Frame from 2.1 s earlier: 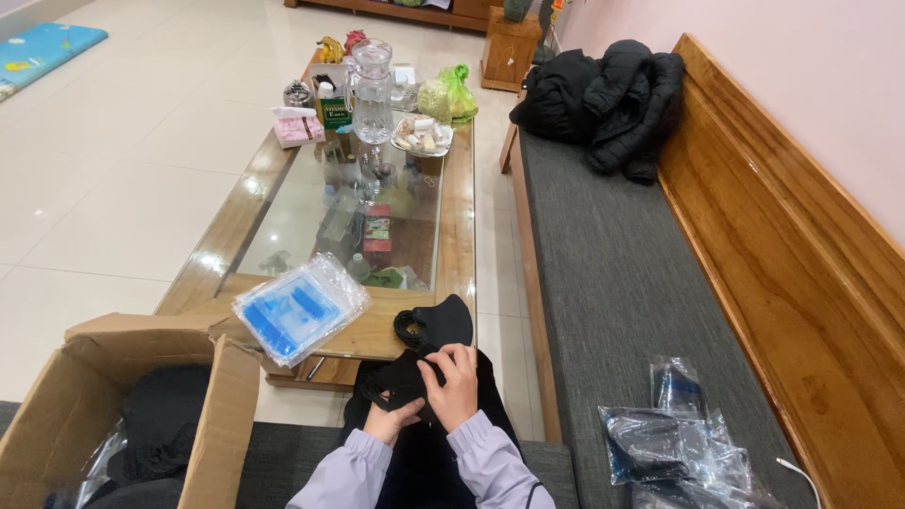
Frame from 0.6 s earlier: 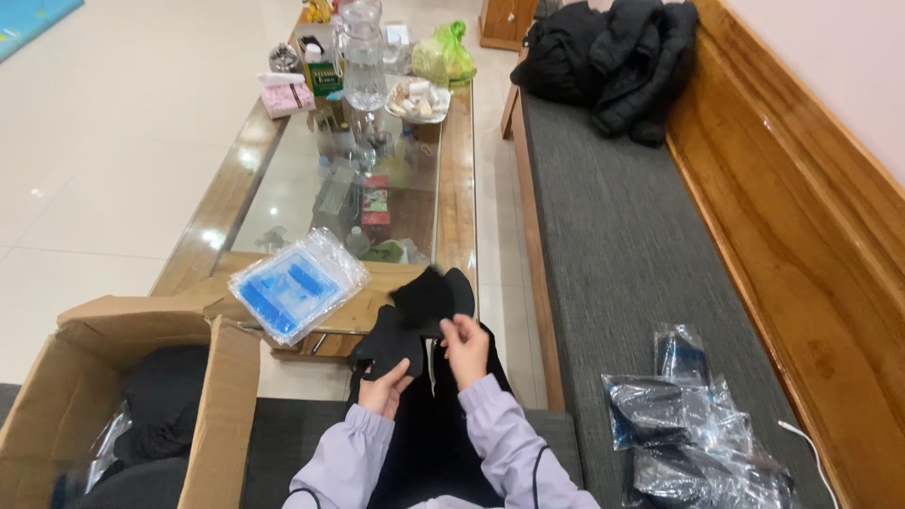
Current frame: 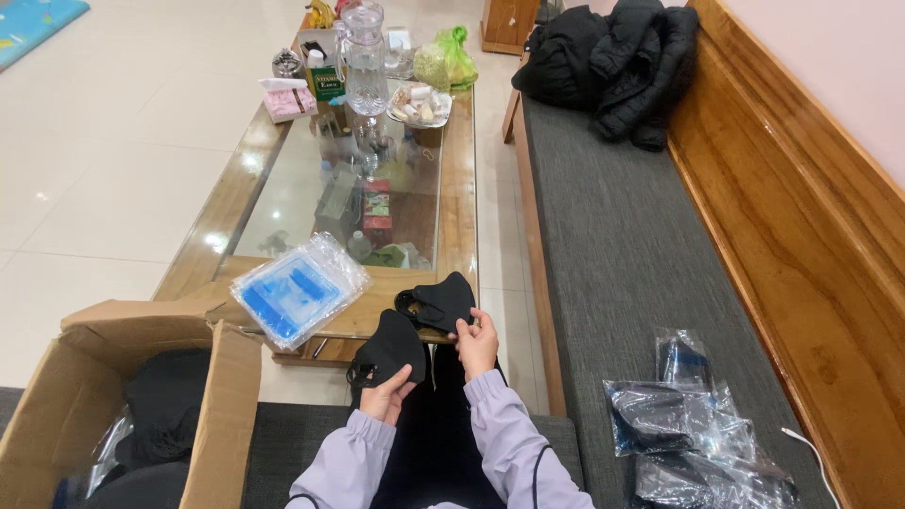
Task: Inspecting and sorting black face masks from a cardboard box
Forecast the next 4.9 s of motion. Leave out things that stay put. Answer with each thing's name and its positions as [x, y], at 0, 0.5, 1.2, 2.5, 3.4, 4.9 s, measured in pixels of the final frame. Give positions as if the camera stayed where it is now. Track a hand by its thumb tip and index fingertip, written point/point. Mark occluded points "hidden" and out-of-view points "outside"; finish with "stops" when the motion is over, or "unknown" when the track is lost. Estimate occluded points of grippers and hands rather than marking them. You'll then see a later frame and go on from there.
black face mask: hidden hidden hidden hidden [377, 358] [437, 304]
left hand: [410, 368]/[398, 350] [412, 370]/[398, 348] [413, 366]/[400, 347] [423, 380]/[417, 361] [403, 367]/[396, 357] [400, 369]/[407, 361]
right hand: [460, 320]/[469, 311] [439, 332]/[446, 304] [440, 327]/[445, 304] [420, 343]/[416, 324] [405, 366]/[405, 358] [454, 321]/[467, 305]

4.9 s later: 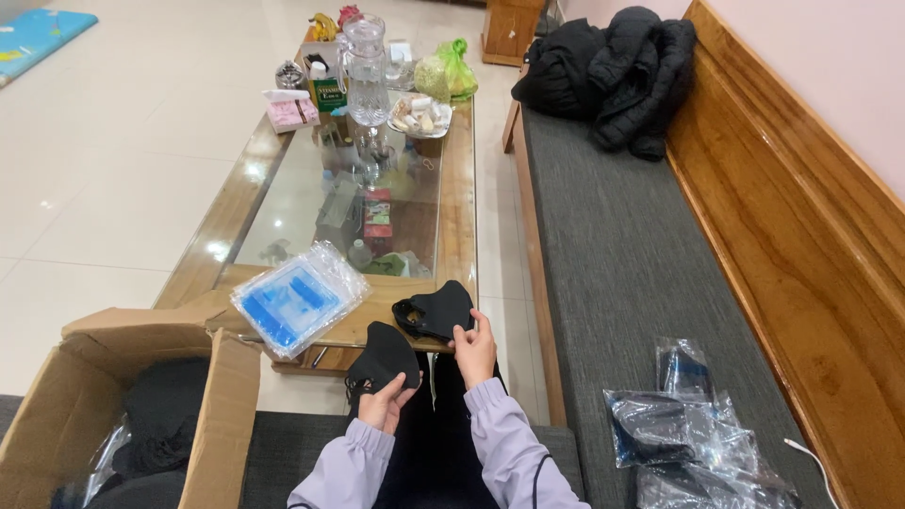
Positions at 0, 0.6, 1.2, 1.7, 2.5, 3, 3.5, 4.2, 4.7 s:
black face masks (small bunch): [385, 359] [386, 359] [388, 357] [394, 358] [398, 367] [400, 373] [397, 376] [389, 349] [386, 353]
left hand: [405, 373]/[411, 366] [407, 373]/[408, 362] [408, 375]/[403, 362] [413, 378]/[400, 357] [422, 387]/[415, 369] [423, 393]/[415, 374] [424, 394]/[414, 374] [406, 380]/[395, 364] [411, 385]/[403, 368]
right hand: [458, 326]/[471, 310] [440, 338]/[447, 311] [441, 338]/[447, 312] [420, 353]/[426, 324] [417, 356]/[418, 323] [417, 355]/[411, 335] [416, 350]/[412, 351] [409, 371]/[406, 364] [416, 359]/[409, 356]

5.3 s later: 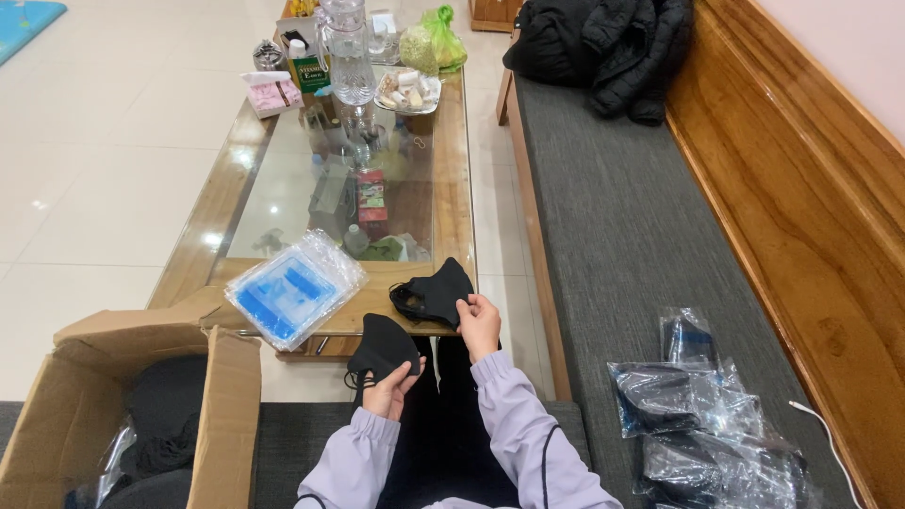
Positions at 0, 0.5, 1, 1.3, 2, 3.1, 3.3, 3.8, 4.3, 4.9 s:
black face masks (small bunch): [383, 349] [388, 346] [395, 339] [399, 340] [400, 343] [403, 354] [405, 353] [392, 334] [390, 337] [381, 349]
black face mask: hidden hidden hidden hidden hidden hidden hidden [381, 354] [388, 353] [438, 291]
left hand: [410, 362]/[413, 354] [415, 362]/[407, 347] [419, 360]/[406, 342] [420, 357]/[413, 343] [422, 360]/[418, 348] [431, 368]/[427, 358] [429, 367]/[426, 358] [410, 357]/[407, 347] [413, 360]/[402, 346] [403, 358]/[388, 354]
right hand: [460, 299]/[464, 298] [460, 304]/[468, 289] [441, 315]/[442, 301] [424, 344]/[421, 326] [423, 345]/[420, 317] [419, 333]/[412, 321] [420, 334]/[419, 328] [411, 355]/[407, 347] [419, 342]/[415, 337] [458, 302]/[464, 295]

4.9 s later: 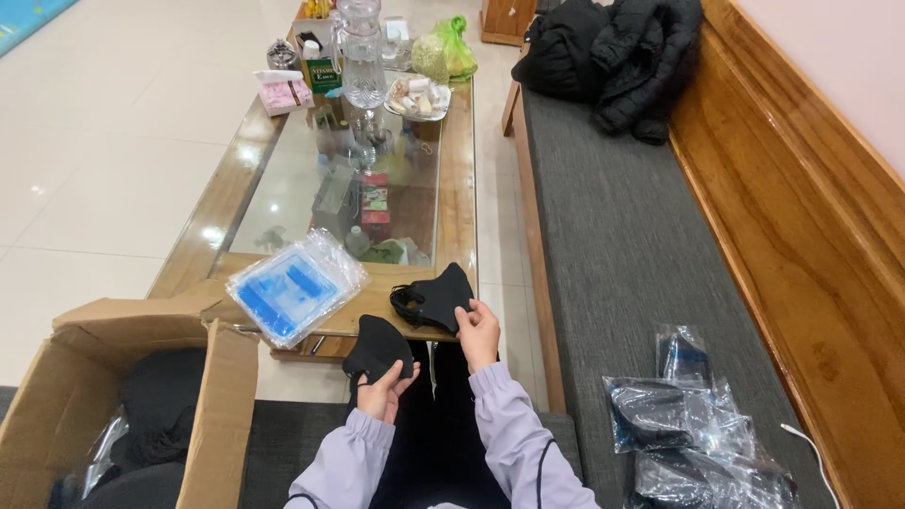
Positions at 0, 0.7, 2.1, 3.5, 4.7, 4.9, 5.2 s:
black face masks (small bunch): [380, 351] [384, 345] [388, 345] [395, 337] [383, 346] stops
black face mask: hidden hidden hidden [382, 356] [436, 295] stops
left hand: [402, 361]/[387, 356] [407, 356]/[403, 347] [413, 362]/[405, 348] [406, 360]/[402, 353] stops
right hand: [459, 307]/[465, 301] [459, 308]/[464, 290] [416, 340]/[415, 321] [408, 360]/[403, 351] [452, 310]/[459, 307] stops

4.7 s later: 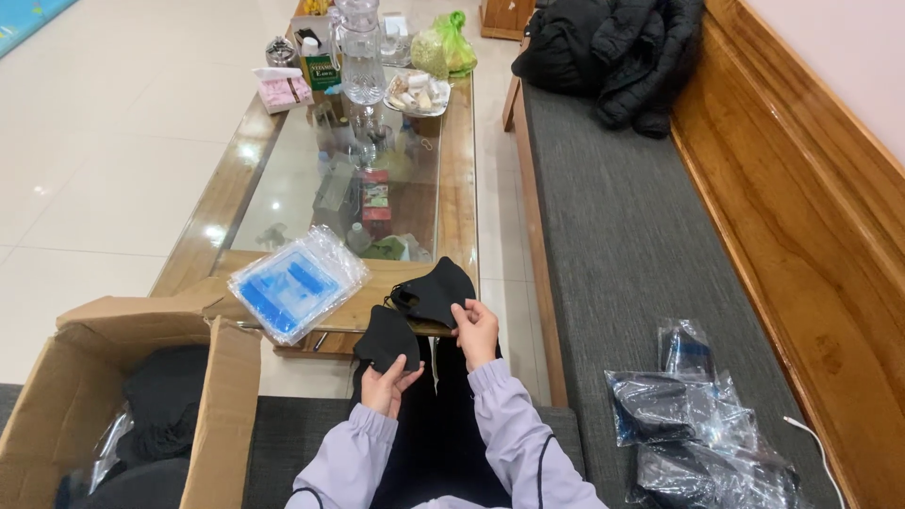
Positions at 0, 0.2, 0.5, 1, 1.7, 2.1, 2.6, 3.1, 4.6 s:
black face masks (small bunch): [386, 341] [385, 343] [385, 340] [387, 337] [394, 337] [393, 339] [404, 311] [440, 290] hidden
left hand: [405, 356]/[398, 341] [404, 356]/[400, 346] [405, 354]/[400, 348] [406, 352]/[399, 340] [413, 356]/[410, 349] [413, 355]/[413, 352] [417, 358]/[415, 353] [416, 358]/[415, 352] [416, 324]/[427, 284]
right hand: [454, 305]/[461, 301] [458, 304]/[464, 301] [460, 306]/[468, 300] [458, 305]/[466, 293] [412, 344]/[420, 355] [412, 347]/[416, 352] [424, 319]/[429, 318] [461, 297]/[471, 284] [438, 317]/[443, 296]

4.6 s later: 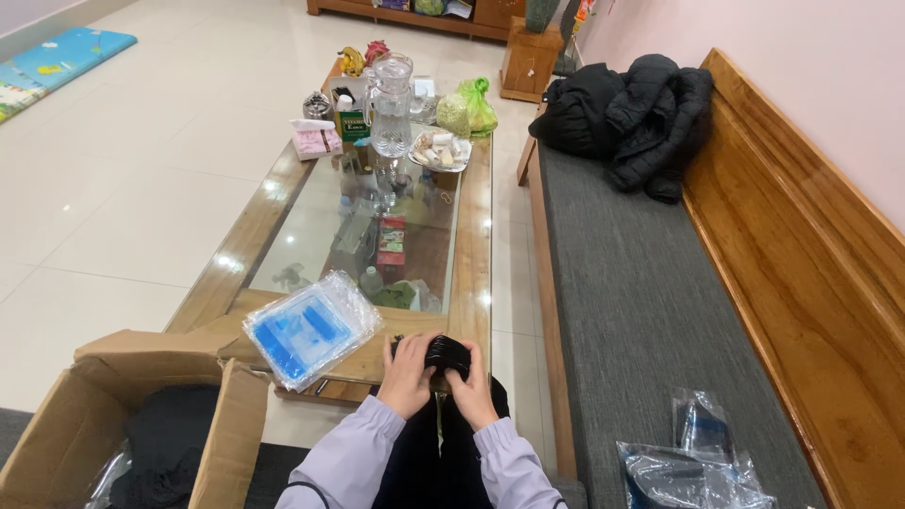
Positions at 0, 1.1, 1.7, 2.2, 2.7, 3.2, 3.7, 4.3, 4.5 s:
stack of black face masks: [443, 353] [443, 358] [447, 360] [426, 394] [425, 409] [428, 406] [435, 407] [430, 413] [429, 413]
left hand: [425, 374]/[438, 334] [424, 376]/[439, 336] [424, 379]/[442, 339] [422, 384]/[385, 354] [422, 384]/[427, 381] [417, 376]/[411, 359] [337, 352]/[336, 357] [307, 347]/[293, 337] [302, 345]/[297, 338]
right hand: [448, 368]/[454, 348] [451, 370]/[455, 345] [452, 371]/[455, 348] [438, 394]/[437, 374] [438, 404]/[440, 380] [440, 404]/[439, 386] [443, 409]/[442, 392] [432, 410]/[441, 398] [432, 411]/[441, 399]

